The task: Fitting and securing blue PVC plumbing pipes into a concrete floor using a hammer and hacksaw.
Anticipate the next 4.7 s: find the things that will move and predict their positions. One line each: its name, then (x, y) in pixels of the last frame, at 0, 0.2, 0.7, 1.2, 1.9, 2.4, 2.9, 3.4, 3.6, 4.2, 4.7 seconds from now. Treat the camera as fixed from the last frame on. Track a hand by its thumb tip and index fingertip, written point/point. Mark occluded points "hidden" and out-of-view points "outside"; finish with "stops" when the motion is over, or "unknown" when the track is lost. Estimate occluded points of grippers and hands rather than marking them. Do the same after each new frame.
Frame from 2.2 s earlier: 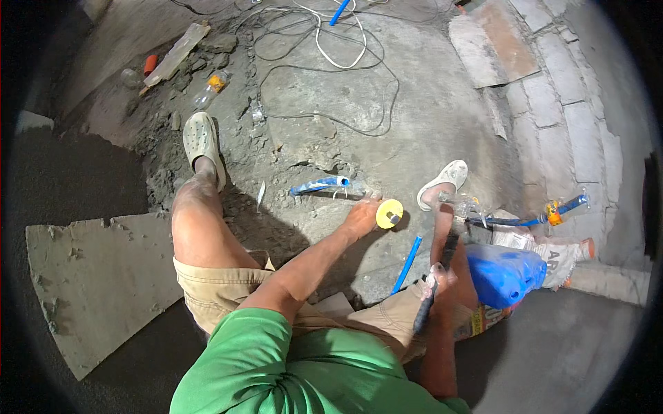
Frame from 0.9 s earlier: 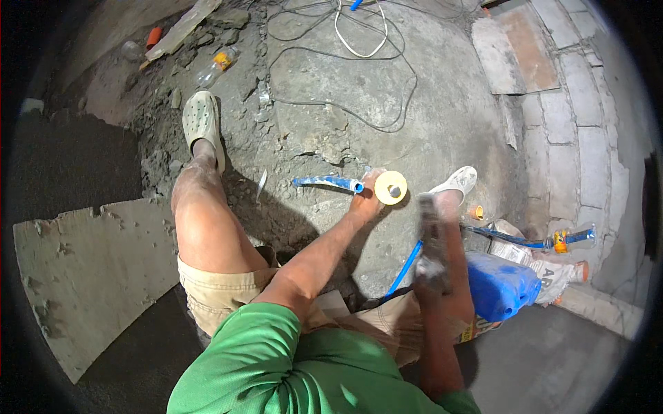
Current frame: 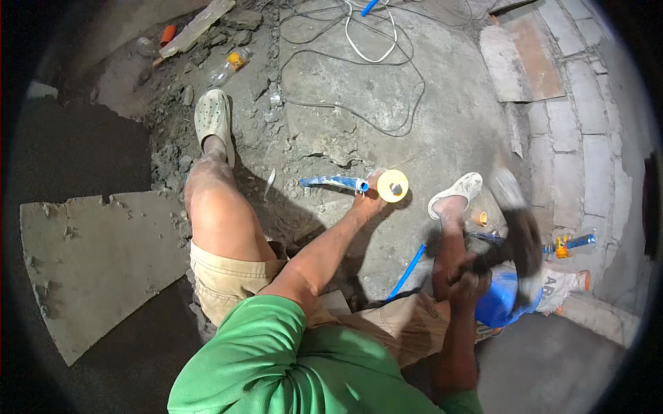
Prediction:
claw hammer with dark grip: (502, 252) (424, 230) (470, 228) (464, 261) (409, 266) (417, 240) (423, 233) (419, 224) (485, 230) (508, 285) (485, 286)
chisel with yellow hand guard: (391, 186) (393, 186) (371, 214) (410, 224) (387, 209) (385, 201) (388, 199) (380, 193) (391, 196) stops
left hand: (391, 189)/(389, 176) (392, 190)/(392, 181) (375, 208)/(379, 202) (407, 227)/(412, 213) (392, 216)/(389, 201) (388, 212)/(389, 200) (395, 208)/(391, 191) (380, 203)/(379, 185) (396, 204)/(389, 186) (396, 200)/(393, 185) (392, 198)/(390, 185)
right hand: (450, 271)/(453, 272) (419, 253)/(426, 253) (454, 261)/(447, 268) (456, 283)/(448, 285) (422, 276)/(432, 271) (429, 260)/(441, 258) (430, 257)/(438, 249) (426, 243)/(437, 233) (458, 270)/(462, 268) (468, 272)/(464, 269) (451, 286)/(455, 286)

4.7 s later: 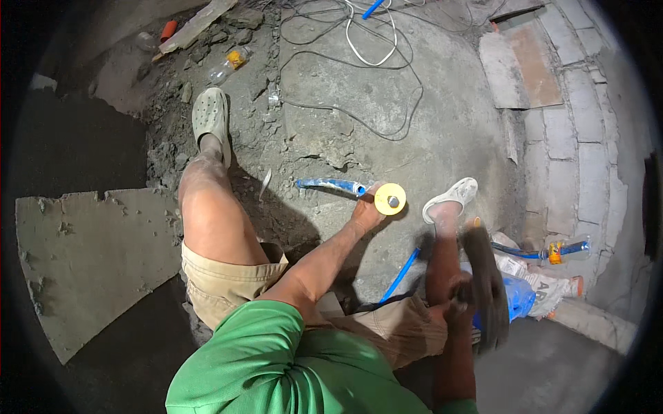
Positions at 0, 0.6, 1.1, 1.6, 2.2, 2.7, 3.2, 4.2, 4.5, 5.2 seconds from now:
claw hammer with dark grip: (479, 292) (475, 316) (512, 311) (530, 291) (472, 287) (471, 243) (454, 255) (447, 291) (437, 290) (433, 283)
chisel with yellow hand guard: (388, 199) (394, 201) (385, 194) (393, 195) (400, 195) (397, 201) (390, 197) (376, 245) (366, 260) (354, 206)
left hand: (389, 203)/(388, 191) (397, 204)/(394, 193) (383, 196)/(381, 184) (390, 199)/(389, 189) (398, 199)/(396, 192) (394, 201)/(394, 200) (388, 198)/(388, 188) (371, 249)/(377, 233) (365, 262)/(372, 249) (369, 214)/(365, 205)
right hand: (445, 291)/(449, 291) (445, 269)/(448, 262) (480, 273)/(467, 270) (464, 271)/(460, 261) (435, 269)/(436, 268) (459, 268)/(458, 274) (451, 281)/(436, 296) (445, 305)/(428, 315) (439, 298)/(423, 311) (433, 298)/(419, 310)

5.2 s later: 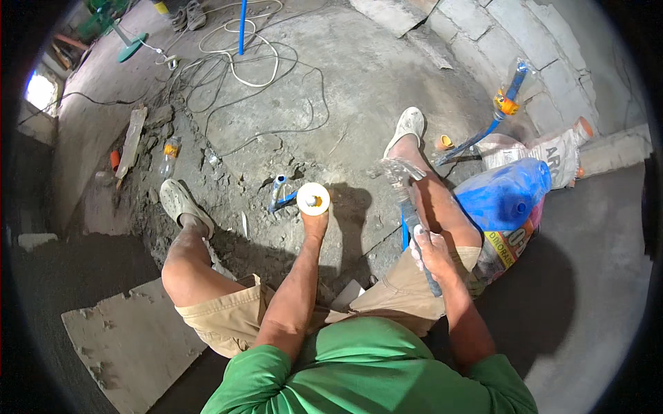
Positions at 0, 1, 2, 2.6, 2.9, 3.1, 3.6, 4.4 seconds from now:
claw hammer with dark grip: (410, 215) (363, 210) (375, 205) (372, 193) (512, 219) (386, 193) (372, 204) (408, 168)
chisel with yellow hand guard: (313, 199) (328, 190) (343, 191) (338, 186) (345, 185) (344, 183) (347, 181) (342, 183)
left hand: (329, 197)/(321, 192) (342, 192)/(341, 185) (356, 190)/(347, 180) (343, 196)/(335, 188) (345, 190)/(340, 184) (347, 188)/(340, 182) (348, 191)/(343, 184) (342, 190)/(338, 187)
right hand: (418, 228)/(417, 248) (386, 231)/(405, 223) (393, 190)/(408, 187) (397, 213)/(404, 208) (433, 226)/(432, 224) (406, 212)/(411, 209) (401, 214)/(410, 214) (417, 202)/(422, 200)

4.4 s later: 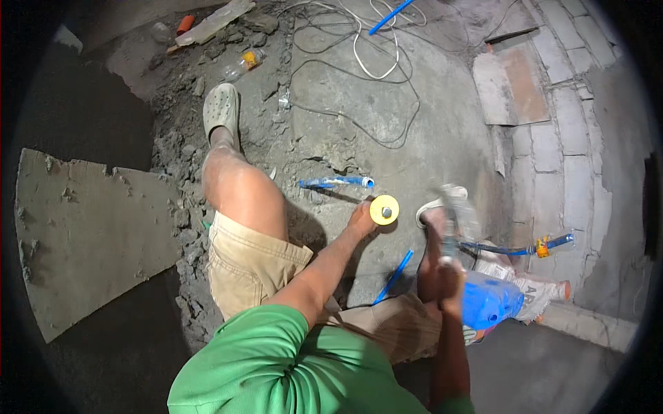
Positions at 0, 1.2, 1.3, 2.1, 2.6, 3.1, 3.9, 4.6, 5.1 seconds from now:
claw hammer with dark grip: (451, 240) (452, 242) (451, 242) (457, 243) (472, 252) (466, 278) (466, 228) (492, 140) (484, 143)
chisel with yellow hand guard: (382, 209) (396, 206) (396, 205) (393, 207) (403, 218) (361, 223) (365, 172) (364, 172) (372, 177)
left hand: (378, 215)/(376, 209) (389, 210)/(387, 201) (388, 210)/(387, 201) (385, 211)/(386, 201) (401, 219)/(404, 209) (360, 226)/(362, 214) (372, 182)/(369, 174) (368, 184)/(371, 178) (370, 185)/(372, 181)
right hand: (439, 270)/(443, 270) (445, 264)/(443, 267) (444, 266)/(444, 268) (442, 265)/(445, 258) (465, 275)/(462, 280) (455, 302)/(455, 306) (464, 251)/(459, 256) (453, 196)/(458, 189) (463, 201)/(469, 188)

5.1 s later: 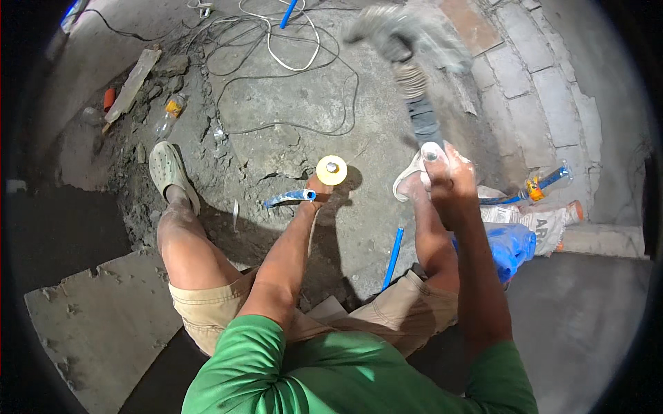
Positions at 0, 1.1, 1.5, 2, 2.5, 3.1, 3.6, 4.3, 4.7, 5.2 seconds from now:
claw hammer with dark grip: (418, 103) (438, 239) (372, 231) (361, 236) stops
chisel with yellow hand guard: (330, 171) (357, 201) (352, 240) (138, 242) (83, 236) (83, 229) (143, 236) (339, 284) (340, 270) (323, 231)
left hand: (331, 180)/(333, 175) (349, 206)/(340, 186) (345, 247)/(345, 232) (110, 211)/(123, 206) (93, 214)/(104, 219) (97, 221)/(109, 225) (171, 238)/(160, 214) (339, 288)/(351, 272) (281, 234)/(281, 196) (143, 120)/(146, 112)
right hand: (417, 178)/(419, 161) (443, 258)/(441, 269) (371, 231)/(368, 243) (312, 202)/(324, 191) (281, 212)/(291, 205) (281, 224)/(283, 222) (331, 218)/(328, 225) (364, 278)/(334, 283) (337, 276)/(332, 274) (323, 224)/(318, 227)

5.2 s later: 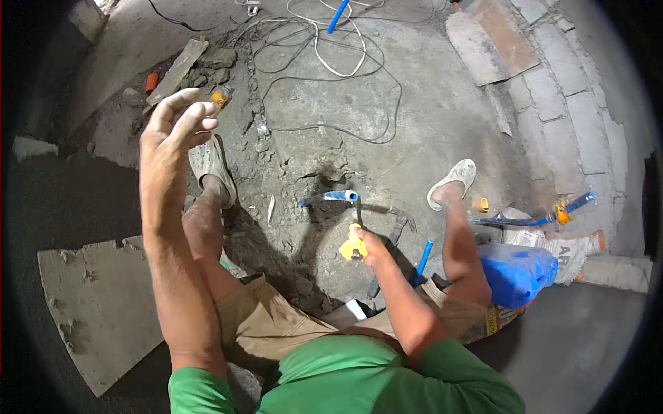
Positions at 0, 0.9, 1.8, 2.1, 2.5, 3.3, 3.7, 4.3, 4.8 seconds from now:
claw hammer with dark grip: (394, 240) (394, 240) (392, 244) (403, 238) (406, 261) (411, 230) (414, 230) (387, 258) (387, 300)
chisel with yellow hand guard: (355, 235) (361, 229) (356, 228) (353, 224) (353, 221) (362, 224) (367, 225) (360, 216) (365, 218)
left hand: (200, 101)/(201, 94) (296, 211)/(294, 201) (360, 214)/(362, 223) (361, 211)/(366, 215) (357, 208)/(361, 210) (365, 210)/(370, 216) (366, 212)/(370, 215) (364, 200)/(369, 206) (368, 210)/(372, 216)
right hand: (356, 228)/(351, 231) (359, 221)/(356, 224) (379, 263)/(386, 263) (397, 245)/(395, 250) (418, 269)/(428, 255) (415, 251)/(430, 248) (414, 252)/(428, 248) (404, 270)/(423, 262) (408, 286)/(420, 272)

